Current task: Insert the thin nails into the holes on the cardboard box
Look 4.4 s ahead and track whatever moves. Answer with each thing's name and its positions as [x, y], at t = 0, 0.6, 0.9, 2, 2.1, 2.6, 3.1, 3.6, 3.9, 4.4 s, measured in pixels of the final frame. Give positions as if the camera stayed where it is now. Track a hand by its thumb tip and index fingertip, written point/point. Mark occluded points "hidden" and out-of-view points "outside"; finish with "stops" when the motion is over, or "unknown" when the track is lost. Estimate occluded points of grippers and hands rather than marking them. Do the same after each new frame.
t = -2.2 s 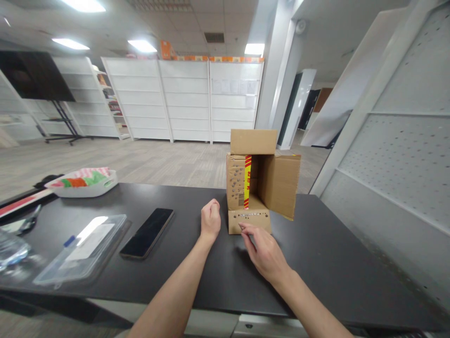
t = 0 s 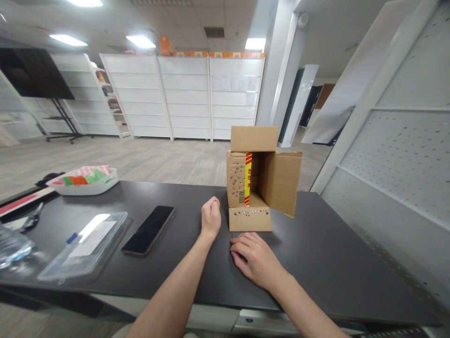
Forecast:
right hand: [235, 253]/[232, 255] [237, 251]/[234, 254] [237, 251]/[234, 254] [241, 241]/[236, 239] [243, 234]/[238, 232] [246, 216]/[243, 212] [244, 215]/[243, 213] stops

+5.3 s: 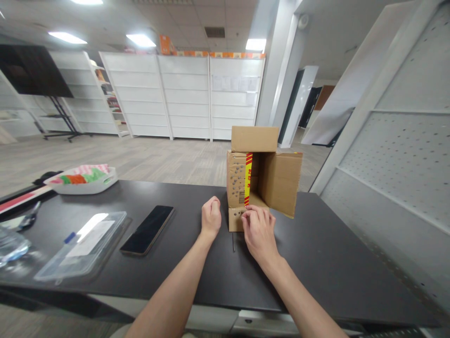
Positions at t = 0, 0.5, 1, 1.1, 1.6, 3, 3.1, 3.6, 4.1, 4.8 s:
thin metal nail: [243, 215] [244, 222] [239, 242] [238, 242] [236, 243] [234, 242] [234, 242] [235, 243] [235, 241] hidden
right hand: [245, 218]/[244, 217] [249, 225]/[245, 225] [248, 246]/[244, 249] [246, 248]/[243, 251] [242, 250]/[240, 254] [239, 253]/[234, 249] [239, 253]/[235, 249] [240, 252]/[237, 250] [240, 252]/[233, 245] [240, 252]/[232, 247]

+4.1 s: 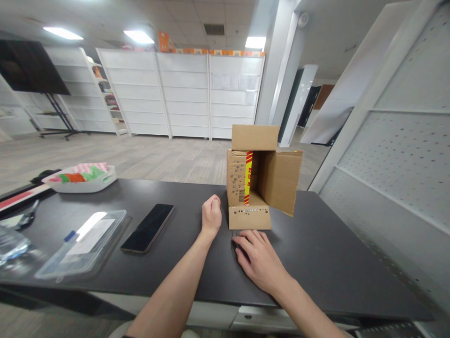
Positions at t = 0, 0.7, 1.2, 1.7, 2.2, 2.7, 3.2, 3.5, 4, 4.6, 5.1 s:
right hand: [240, 250]/[233, 243] [240, 249]/[232, 245] [241, 250]/[232, 245] [242, 249]/[232, 244] [242, 249]/[232, 240] [247, 225]/[241, 219] [247, 216]/[243, 210] [246, 215]/[242, 210] [247, 214]/[244, 212] stops

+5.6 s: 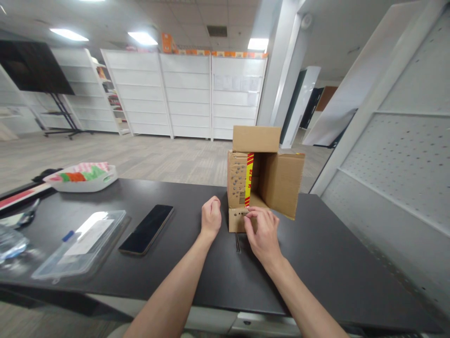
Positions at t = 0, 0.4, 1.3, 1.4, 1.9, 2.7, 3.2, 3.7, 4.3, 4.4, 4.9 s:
thin metal nail: [246, 215] [247, 218] [241, 244] stops
right hand: [248, 219]/[248, 218] [251, 223]/[249, 222] [249, 252]/[246, 256] [250, 253]/[246, 257] [248, 255]/[244, 258] [246, 254]/[243, 256] [246, 252]/[243, 255] [244, 252]/[242, 255] [250, 225]/[248, 226] [249, 221]/[247, 222] [249, 216]/[247, 213]

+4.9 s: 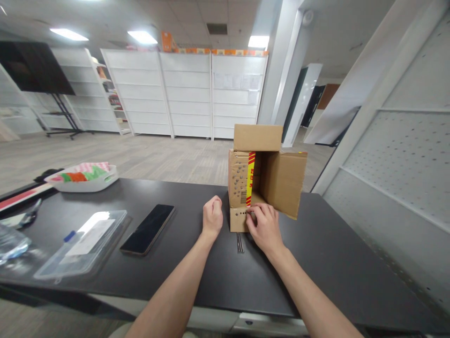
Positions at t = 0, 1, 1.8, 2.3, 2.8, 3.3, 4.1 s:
thin metal nail: hidden hidden [248, 213] [249, 212] [248, 211] [252, 212] [247, 234]
right hand: [251, 216]/[248, 213] [251, 214]/[249, 214] [250, 217]/[249, 215] [251, 217]/[249, 215] [251, 215]/[250, 214] [255, 216]/[253, 215] [254, 234]/[251, 234]

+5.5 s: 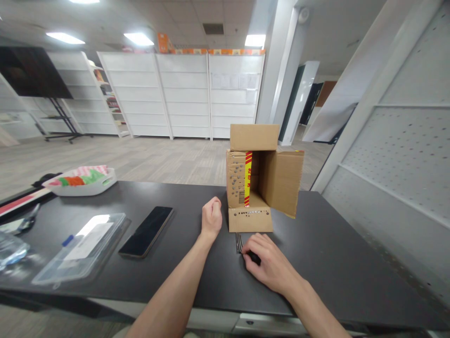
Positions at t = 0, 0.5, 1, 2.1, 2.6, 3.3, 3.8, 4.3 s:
left hand: [217, 204]/[218, 212] [217, 203]/[218, 211] [217, 203]/[218, 211] [217, 203]/[218, 211] [216, 204]/[217, 212] [216, 206]/[220, 212] [221, 209]/[219, 192] [235, 216]/[230, 194]
right hand: [249, 255]/[245, 258] [247, 253]/[245, 257] [247, 253]/[244, 256] [246, 252]/[244, 255] [248, 246]/[247, 249] [251, 238]/[250, 242] [255, 235]/[251, 235] [254, 226]/[249, 218]

